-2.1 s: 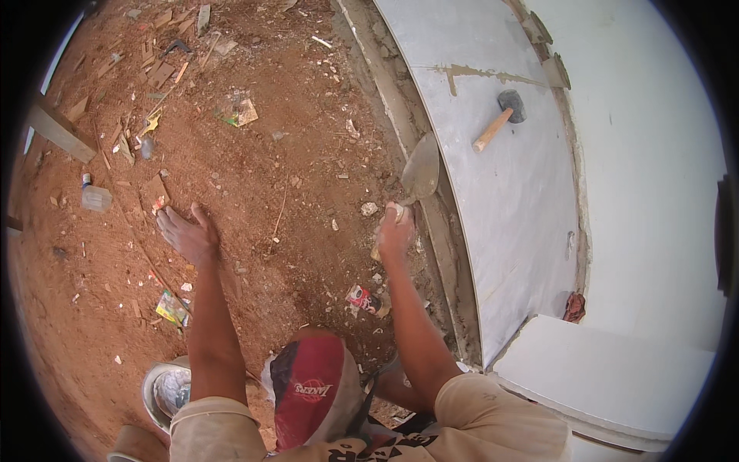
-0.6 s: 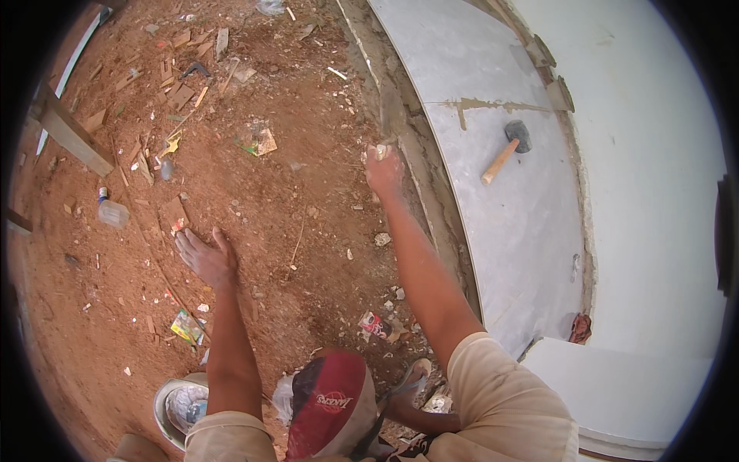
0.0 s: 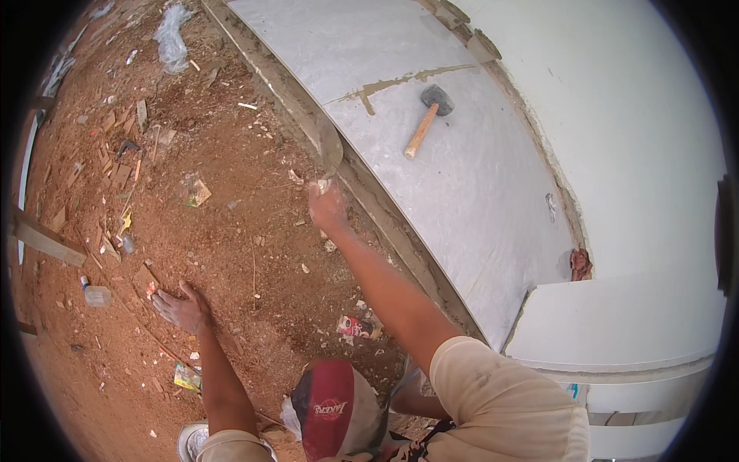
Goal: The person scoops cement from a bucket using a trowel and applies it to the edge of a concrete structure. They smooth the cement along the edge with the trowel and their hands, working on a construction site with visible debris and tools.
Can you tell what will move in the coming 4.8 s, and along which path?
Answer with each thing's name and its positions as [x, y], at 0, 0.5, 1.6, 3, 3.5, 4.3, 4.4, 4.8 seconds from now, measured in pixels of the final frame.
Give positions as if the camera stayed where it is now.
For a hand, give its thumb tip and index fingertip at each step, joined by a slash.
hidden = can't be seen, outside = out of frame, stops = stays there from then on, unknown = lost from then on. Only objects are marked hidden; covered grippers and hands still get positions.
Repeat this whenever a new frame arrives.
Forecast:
trowel with wooden handle: [329, 162] [473, 224] [647, 157] [614, 86] [599, 85] [502, 39] [489, 38] [466, 36]
left hand: [180, 282]/[155, 292] [189, 299]/[161, 304] [458, 186]/[415, 267] [595, 59]/[584, 53] [567, 47]/[565, 52] [593, 93]/[593, 98] [594, 97]/[596, 103] [595, 95]/[598, 104]
right hand: [313, 184]/[330, 184] [474, 259]/[466, 260] [657, 167]/[652, 185] [614, 83]/[614, 89] [600, 83]/[601, 89] [513, 46]/[507, 49] [498, 44]/[492, 48] [469, 36]/[463, 40]

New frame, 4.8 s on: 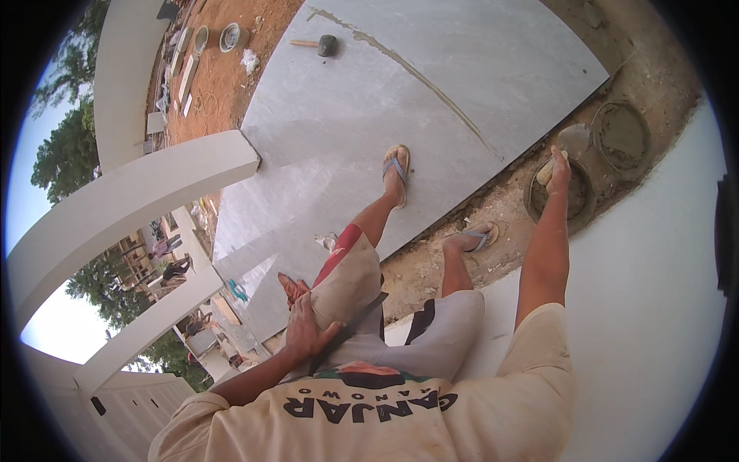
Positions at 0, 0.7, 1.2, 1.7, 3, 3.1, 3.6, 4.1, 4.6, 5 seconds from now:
trowel with wooden handle: [565, 151] [579, 213] [419, 222] [232, 213] [185, 214] [180, 224] [192, 212] [199, 205] [187, 177] [180, 167]
bucket of wet cement: [557, 193] [535, 205] [405, 239] [266, 226] [208, 209] [200, 213] [207, 196] [213, 184] [201, 158] [204, 133]
left hand: [338, 322]/[308, 290] [317, 324]/[320, 316] [303, 326]/[308, 325] [243, 303]/[248, 303] [226, 294]/[231, 295] [208, 276]/[212, 278] [152, 212]/[155, 211] [174, 182]/[176, 182] [156, 126]/[157, 128] [169, 110]/[171, 111]
right hand: [557, 147]/[558, 148] [571, 203]/[572, 196] [402, 223]/[409, 215] [234, 221]/[244, 216] [182, 206]/[189, 204] [178, 214]/[184, 212] [190, 208]/[196, 207] [199, 193]/[203, 192] [187, 170]/[190, 169] [181, 158]/[186, 158]

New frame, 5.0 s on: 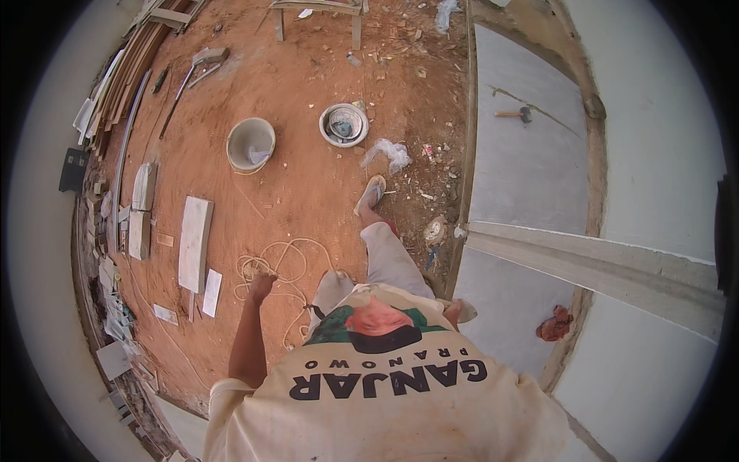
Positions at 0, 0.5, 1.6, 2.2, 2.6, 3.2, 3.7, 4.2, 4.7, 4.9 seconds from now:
trowel with wooden handle: [461, 310] [453, 203] [402, 90] [415, 103] [410, 121] [399, 122] [421, 175] [415, 226] [417, 248] [425, 245]
bucket of wet cement: [436, 252] [423, 200] [392, 111] stops
white bucket with bowl inside: [343, 125] [343, 125] [339, 128] [322, 92] [320, 88] [331, 85] hidden hidden hidden hidden
left hand: [275, 277]/[273, 281] [321, 200]/[301, 189] [322, 118]/[329, 117] [297, 90]/[301, 88] [296, 90]/[297, 89] [325, 68]/[320, 60] [390, 83]/[395, 76] [410, 95]/[418, 90] [449, 138]/[461, 137] [457, 151]/[470, 152]
right hand: [458, 295]/[453, 294] [446, 198]/[447, 201] [392, 96]/[394, 99] [407, 112]/[415, 114] [410, 129]/[418, 129] [397, 128]/[401, 131] [410, 176]/[412, 178] [414, 221]/[412, 224] [419, 242]/[416, 246] [425, 242]/[422, 245]

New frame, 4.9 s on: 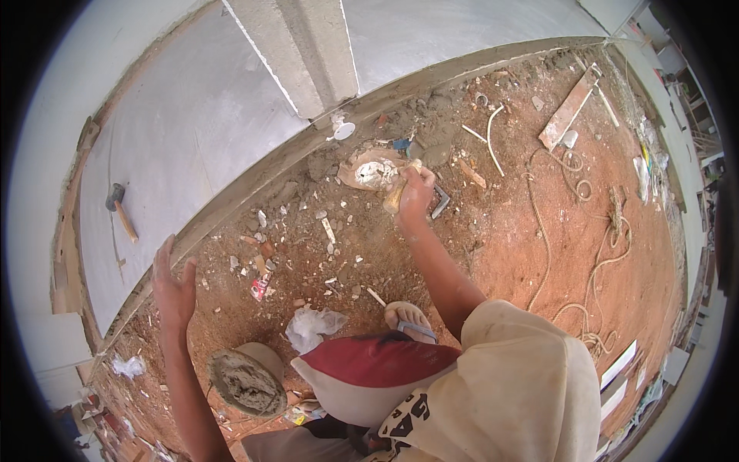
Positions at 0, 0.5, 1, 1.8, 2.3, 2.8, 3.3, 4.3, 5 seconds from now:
trowel with wooden handle: [413, 162] [423, 173] [403, 149] [384, 127] [364, 115] [372, 138] [349, 129] [401, 114] [386, 115]
left hand: [191, 261]/[171, 236] [198, 239]/[179, 215] [202, 300]/[181, 273] [252, 307]/[237, 277] [227, 313]/[208, 286] [229, 308]/[209, 282] [227, 306]/[210, 279] [234, 298]/[218, 273] [232, 296]/[215, 269]
right hand: [410, 165]/[417, 166] [407, 179]/[415, 179] [413, 149]/[435, 160] [375, 139]/[374, 140] [350, 130]/[352, 132] [363, 147]/[361, 148] [342, 140]/[342, 144] [394, 122]/[393, 126] [376, 142]/[375, 145]

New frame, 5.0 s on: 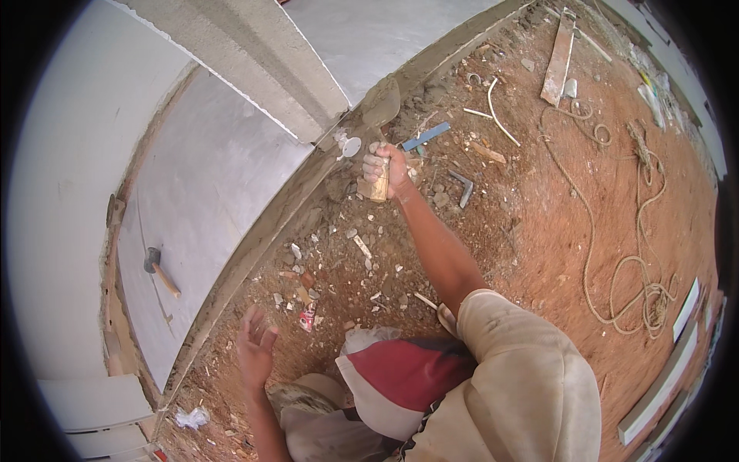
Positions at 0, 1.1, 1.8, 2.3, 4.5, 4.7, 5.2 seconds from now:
trowel with wooden handle: [381, 121] [364, 309] [501, 311] [595, 301] [415, 116] [380, 124] [386, 101]
left hand: [274, 329]/[254, 307] [208, 360]/[201, 334] [234, 318]/[235, 286] [235, 285]/[236, 265] unknown
right hand: [380, 150]/[380, 153] [402, 330]/[395, 307] [528, 401]/[523, 389] [584, 334]/[588, 332] [410, 117]/[405, 122] [376, 123]/[379, 130] [381, 105]/[383, 112]

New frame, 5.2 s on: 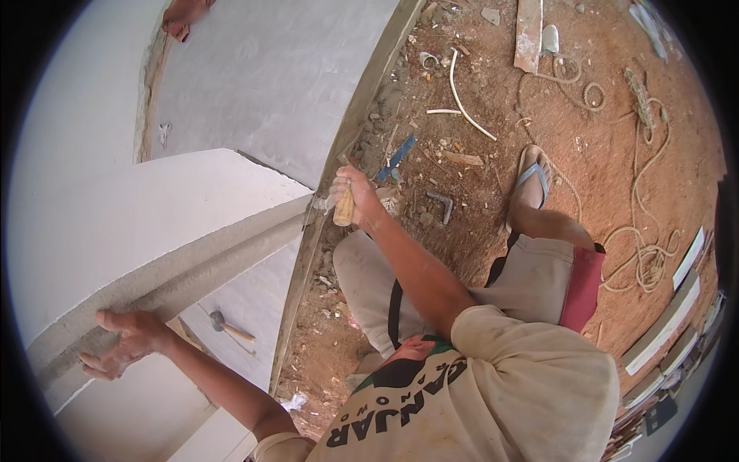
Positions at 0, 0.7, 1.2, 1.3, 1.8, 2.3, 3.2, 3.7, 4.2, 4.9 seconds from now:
trowel with wooden handle: [344, 162] [355, 152] [385, 115] [380, 108] [337, 140] [361, 148] [352, 156] [385, 103] [356, 126] [342, 162]
right hand: [340, 170]/[345, 175] [350, 162]/[354, 163] [381, 122]/[381, 122] [374, 116]/[375, 117] [336, 163]/[339, 162] [359, 157]/[361, 158] [347, 178]/[350, 178] [379, 113]/[381, 114] [350, 141]/[351, 143] [331, 175]/[334, 181]

